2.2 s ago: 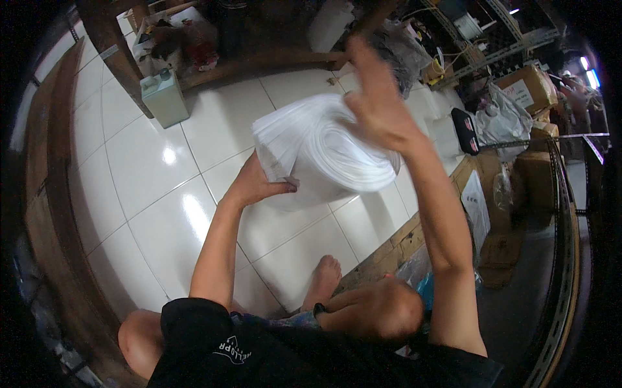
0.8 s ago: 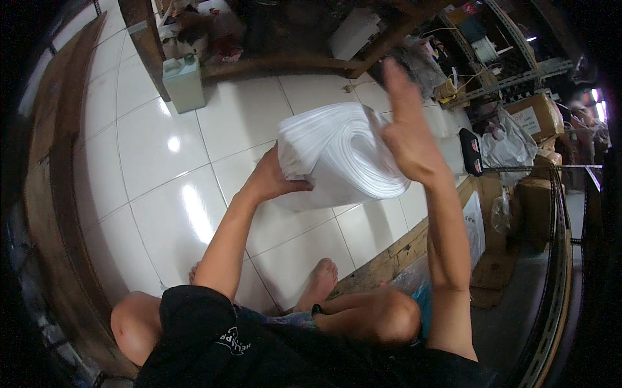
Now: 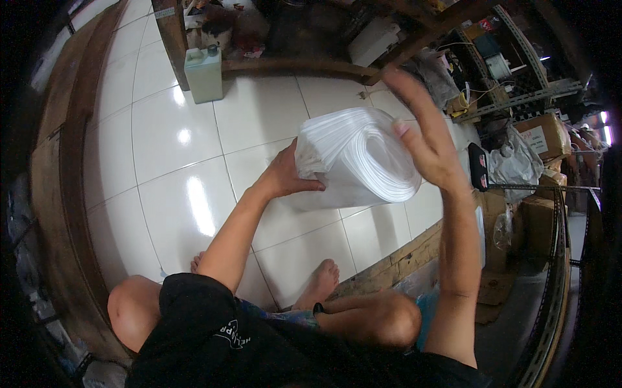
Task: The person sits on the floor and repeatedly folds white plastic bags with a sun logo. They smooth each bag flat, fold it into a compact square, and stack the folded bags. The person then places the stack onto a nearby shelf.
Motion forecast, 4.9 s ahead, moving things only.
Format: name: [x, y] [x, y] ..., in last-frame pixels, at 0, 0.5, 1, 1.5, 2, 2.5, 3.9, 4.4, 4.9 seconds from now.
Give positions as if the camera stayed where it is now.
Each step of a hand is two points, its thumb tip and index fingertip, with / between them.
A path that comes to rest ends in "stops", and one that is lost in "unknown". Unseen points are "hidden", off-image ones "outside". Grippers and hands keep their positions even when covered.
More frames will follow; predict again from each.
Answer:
bundle of white plastic bags with sun logo: [354, 162] [351, 164] [332, 157] [326, 146] [306, 154] [301, 137] [349, 229] [355, 220] [351, 222]
left hand: [319, 191]/[306, 140] [321, 189]/[315, 144] [315, 185]/[307, 148] [308, 174]/[299, 154] [312, 216]/[306, 194] [305, 170]/[286, 149] [286, 205]/[322, 210] [294, 204]/[331, 211] [295, 203]/[334, 204]
right hand: [391, 134]/[382, 80] [384, 176]/[379, 132] [356, 164]/[394, 97] [303, 204]/[341, 181] [283, 202]/[326, 183] [314, 201]/[327, 185] [329, 184]/[349, 117] [363, 161]/[380, 114] [363, 219]/[353, 152]

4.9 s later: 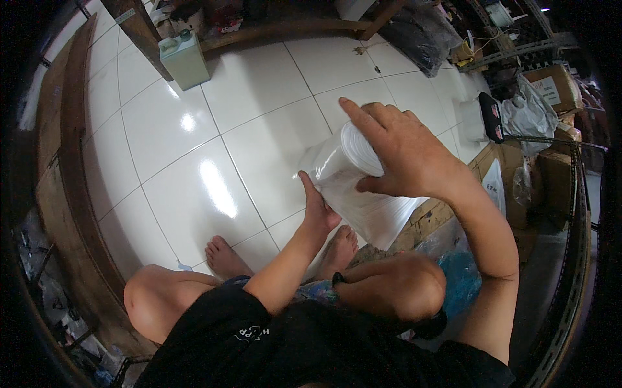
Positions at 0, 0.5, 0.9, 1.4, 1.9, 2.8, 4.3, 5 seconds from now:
bundle of white plastic bags with sun logo: [360, 184] [365, 190] [344, 169] [312, 160] [320, 160] [320, 161] [316, 161] [314, 161]
left hand: [299, 171]/[341, 166] [320, 169]/[350, 168] [337, 155]/[329, 152] [292, 166]/[297, 165] [285, 170]/[285, 171] [247, 179]/[246, 180] [246, 176]/[247, 179] [245, 180]/[223, 182]
right hand: [369, 181]/[348, 108] [388, 189]/[381, 155] [386, 218]/[395, 200] [317, 199]/[314, 167] [348, 168]/[348, 142] [395, 143]/[393, 133] [373, 139]/[376, 131] [375, 137]/[383, 130]

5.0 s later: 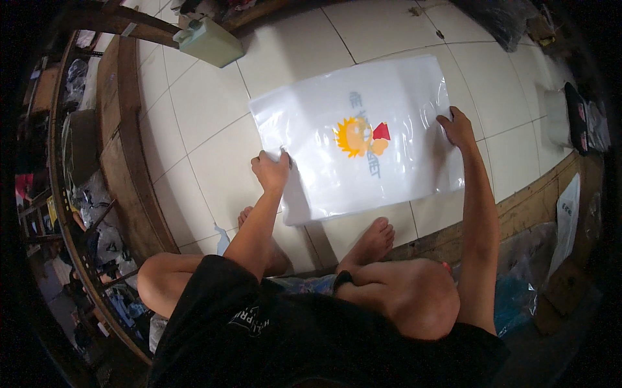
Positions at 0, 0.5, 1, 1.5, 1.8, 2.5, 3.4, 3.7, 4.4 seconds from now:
left hand: [285, 153]/[264, 154] [282, 156]/[261, 154] [279, 160]/[257, 157] [409, 164]/[395, 133] [353, 176]/[332, 147] [338, 172]/[314, 148] unknown
right hand: [436, 116]/[448, 108] [433, 119]/[452, 98] [406, 161]/[416, 126] [404, 159]/[412, 125] [408, 159]/[414, 126] [415, 167]/[425, 137] [410, 121]/[419, 91] [396, 102]/[400, 71] [397, 103]/[400, 72]

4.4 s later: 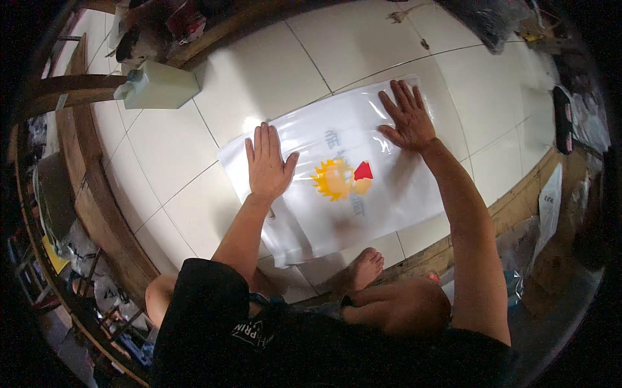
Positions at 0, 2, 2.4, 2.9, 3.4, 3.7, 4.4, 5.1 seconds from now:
bundle of white plastic bags with sun logo: [335, 177] [310, 191] [318, 186] [315, 184] [330, 180] [330, 181] [332, 180] [333, 178]
left hand: [294, 155]/[271, 128] [266, 202]/[271, 207] [267, 199]/[270, 203] stops
right hand: [380, 127]/[382, 92] [351, 174]/[374, 139] [374, 167]/[396, 136] [375, 165]/[390, 136] [420, 152]/[433, 129] [382, 169]/[397, 146] [343, 198]/[358, 171] [332, 212]/[334, 187]

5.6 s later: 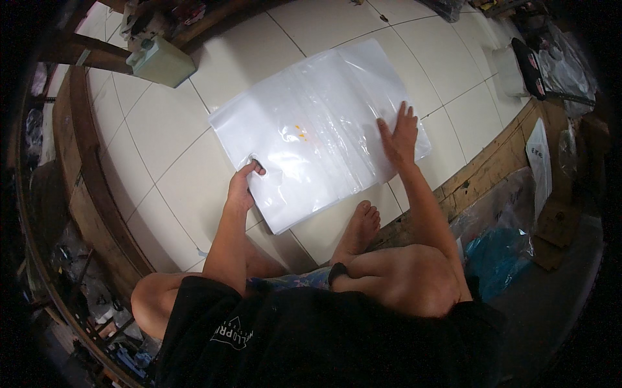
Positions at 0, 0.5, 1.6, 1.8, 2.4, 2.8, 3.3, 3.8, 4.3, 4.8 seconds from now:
bundle of white plastic bags with sun logo: [318, 133] [317, 133] [318, 133] [318, 133] [320, 131] [319, 133] [320, 130] [323, 129] [323, 130] [301, 140]
right hand: [374, 123]/[400, 103] [346, 132]/[364, 104] [356, 132]/[358, 116] [390, 106]/[401, 88] [357, 128]/[360, 112] [346, 129]/[341, 107] [361, 110]/[359, 82] [397, 92]/[409, 85] [398, 109]/[396, 96] [347, 138]/[351, 111]

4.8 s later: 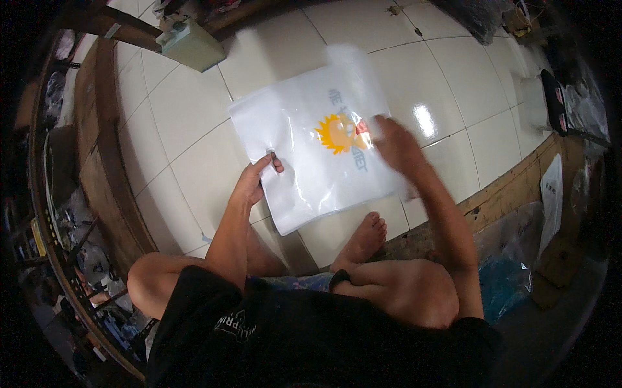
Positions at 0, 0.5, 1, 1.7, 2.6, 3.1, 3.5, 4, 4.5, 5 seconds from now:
bundle of white plastic bags with sun logo: [321, 143] [318, 144] [318, 127] [348, 88] [436, 73] hidden hidden hidden hidden hidden
left hand: [269, 154]/[275, 157] [274, 154]/[279, 156] [284, 138]/[288, 144] [276, 134]/[268, 115] [365, 83]/[354, 61] unknown
right hand: [367, 147]/[374, 121] [368, 124]/[377, 110] [365, 118]/[374, 104] [398, 133]/[403, 123] [455, 124]/[458, 112] [571, 213]/[570, 200] unknown

